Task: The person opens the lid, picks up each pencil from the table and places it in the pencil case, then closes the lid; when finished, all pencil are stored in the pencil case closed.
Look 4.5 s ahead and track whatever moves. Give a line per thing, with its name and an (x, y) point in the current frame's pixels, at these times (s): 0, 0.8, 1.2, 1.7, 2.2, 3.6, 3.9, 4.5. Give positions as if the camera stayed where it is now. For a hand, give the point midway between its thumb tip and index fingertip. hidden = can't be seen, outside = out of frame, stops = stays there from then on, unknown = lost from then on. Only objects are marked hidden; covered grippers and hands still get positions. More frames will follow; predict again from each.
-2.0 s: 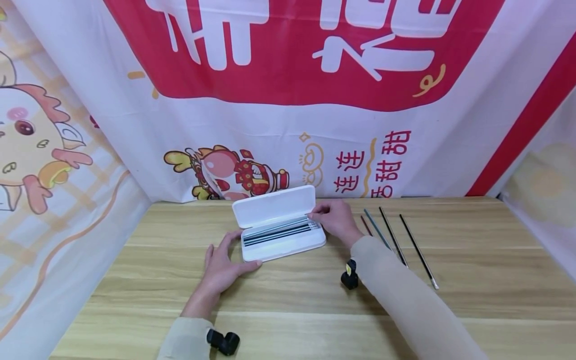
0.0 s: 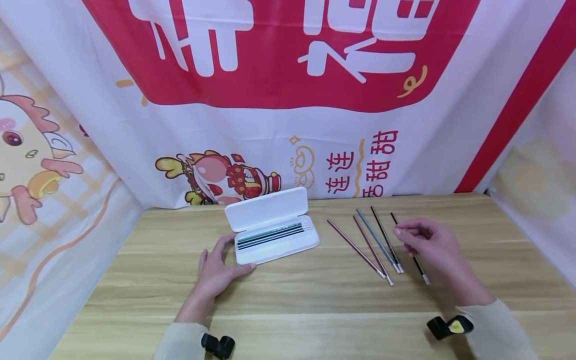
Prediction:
dark green pencil: (410, 248) (410, 248) (414, 248) (413, 249) (411, 250) (414, 238) (412, 229) (384, 234)
right hand: (390, 227) (410, 263) (413, 266) (415, 268) (416, 274) (421, 258) (421, 253) (403, 253)

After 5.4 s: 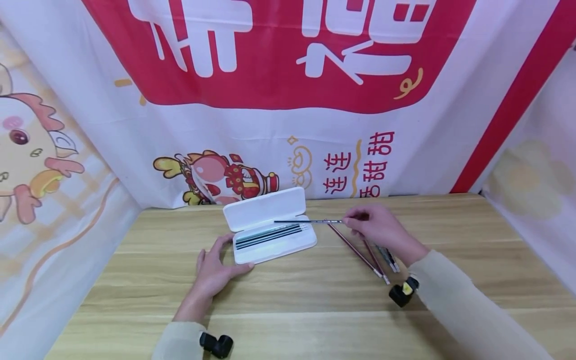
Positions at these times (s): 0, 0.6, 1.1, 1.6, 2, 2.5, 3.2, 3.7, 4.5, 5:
dark green pencil: (311, 221) (298, 221) (288, 224) (274, 226) (271, 228) stops
right hand: (339, 221) (321, 214) (315, 214) (303, 215) (300, 216) (298, 215) (300, 216) (300, 216) (324, 200) (362, 213)

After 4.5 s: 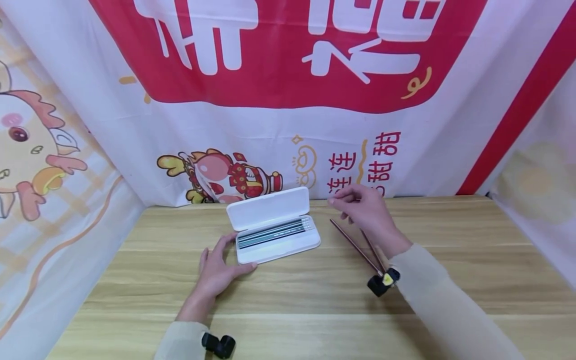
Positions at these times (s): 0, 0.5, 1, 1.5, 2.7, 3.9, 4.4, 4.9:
dark green pencil with white lettering: (377, 228) (377, 228) (377, 228) (393, 241) (407, 211) (274, 228) (272, 237) (273, 237)
right hand: (328, 200) (367, 214) (388, 245) (397, 257) (411, 232) (305, 222) (295, 228) (296, 229)

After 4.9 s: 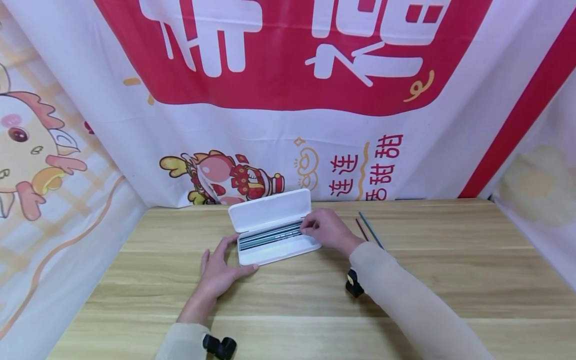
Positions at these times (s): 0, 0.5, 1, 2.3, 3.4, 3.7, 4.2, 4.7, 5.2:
light blue pencil: (372, 230) (372, 230) (372, 230) (382, 243) (390, 242) (392, 241) (393, 233) (379, 227) (317, 222)
right hand: (298, 230) (317, 226) (358, 239) (390, 264) (397, 261) (399, 260) (401, 253) (391, 248) (347, 225)

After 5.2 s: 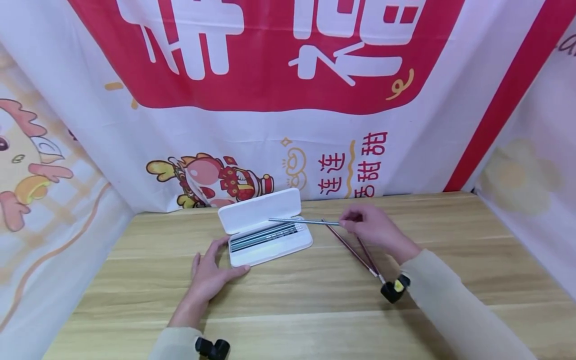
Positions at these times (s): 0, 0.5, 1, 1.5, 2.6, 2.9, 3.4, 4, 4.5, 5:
light blue pencil: (306, 221) (269, 231) (265, 234) stops
right hand: (335, 223) (299, 222) (291, 224) (290, 227) (360, 221) (364, 240) (371, 257) (373, 267) (375, 267) (386, 268)

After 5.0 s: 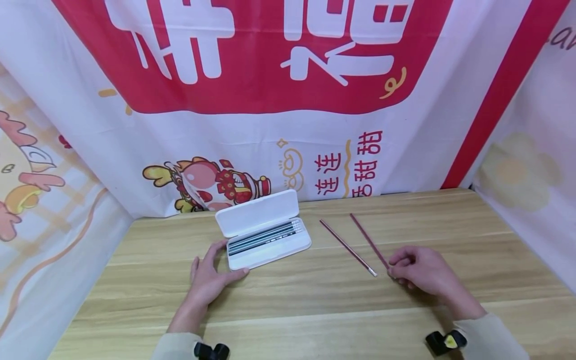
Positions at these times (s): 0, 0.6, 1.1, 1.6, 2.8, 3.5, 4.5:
red pencil: (373, 245) (385, 245) (389, 240) (386, 232) (297, 220) (264, 232) (257, 236)
right hand: (384, 267) (387, 264) (389, 260) (386, 251) (328, 222) (299, 222) (286, 226)

